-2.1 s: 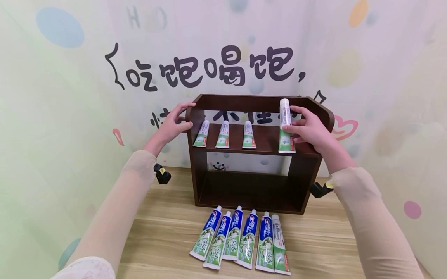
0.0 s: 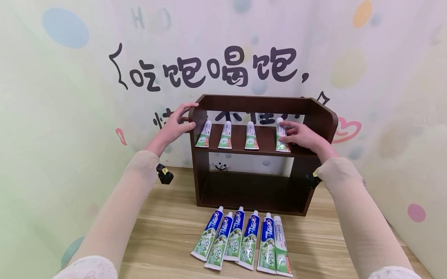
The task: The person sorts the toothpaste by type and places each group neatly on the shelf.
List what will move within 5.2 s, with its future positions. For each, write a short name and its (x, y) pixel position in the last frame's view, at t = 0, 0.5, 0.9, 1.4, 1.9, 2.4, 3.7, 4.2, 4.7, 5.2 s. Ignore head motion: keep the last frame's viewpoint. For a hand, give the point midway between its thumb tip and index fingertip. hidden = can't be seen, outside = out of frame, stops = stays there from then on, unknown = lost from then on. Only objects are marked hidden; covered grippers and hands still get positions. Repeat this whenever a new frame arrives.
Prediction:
right hand: (278, 130) (278, 132) (278, 133) (278, 133) (277, 134) (277, 134) (285, 125) (288, 133) (290, 147) (287, 164)

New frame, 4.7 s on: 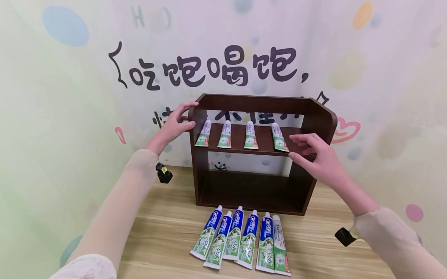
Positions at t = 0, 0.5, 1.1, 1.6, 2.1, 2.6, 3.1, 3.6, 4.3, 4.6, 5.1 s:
right hand: (290, 147) (286, 164) (279, 185) (276, 201) (276, 211) (276, 220) (275, 228) (274, 232) stops

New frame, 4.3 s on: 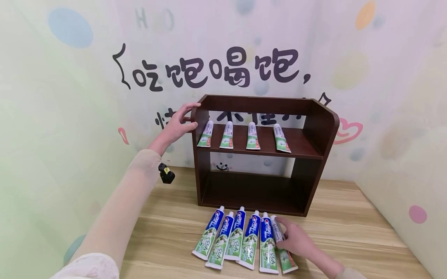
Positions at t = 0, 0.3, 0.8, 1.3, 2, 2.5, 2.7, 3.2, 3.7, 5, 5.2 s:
white and green toothpaste tube: (283, 246) (284, 246) (282, 245) (281, 245) (282, 242) (283, 235) (284, 230) (291, 215) (305, 182) (303, 144) (304, 141)
right hand: (276, 231) (277, 232) (278, 233) (279, 235) (280, 238) (283, 234) (284, 231) (290, 215) (304, 184) (304, 147) (304, 145)

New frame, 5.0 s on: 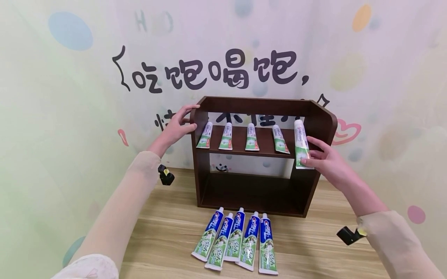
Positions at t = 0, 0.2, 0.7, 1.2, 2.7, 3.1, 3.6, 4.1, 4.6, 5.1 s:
right hand: (302, 148) (303, 146) (307, 148) (308, 152) (314, 156) (314, 155) (311, 153) (310, 152) (310, 151) (310, 155)

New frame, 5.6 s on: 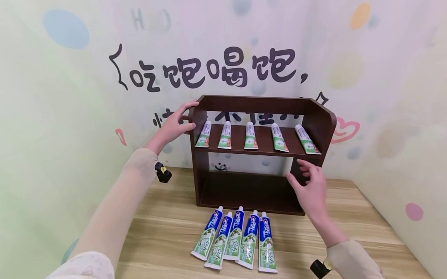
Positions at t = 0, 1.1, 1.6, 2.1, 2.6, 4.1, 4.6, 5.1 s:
blue and green toothpaste tube: (266, 243) (266, 243) (266, 243) (266, 243) (265, 242) (267, 239) (263, 221) (247, 200)
right hand: (292, 167) (268, 216) (267, 229) (262, 237) (262, 239) (267, 237) (263, 220) (250, 201)

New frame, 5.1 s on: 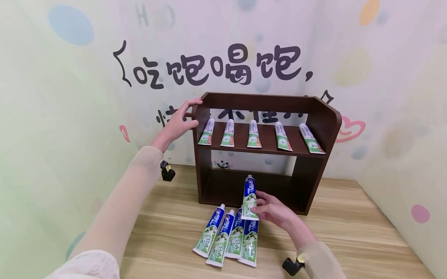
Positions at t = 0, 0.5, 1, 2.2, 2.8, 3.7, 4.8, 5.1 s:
blue and green toothpaste tube: (249, 198) (237, 182) (230, 177) (213, 180) (212, 180) (211, 184) stops
right hand: (252, 199) (239, 184) (231, 178) (215, 183) (214, 183) (213, 189) stops

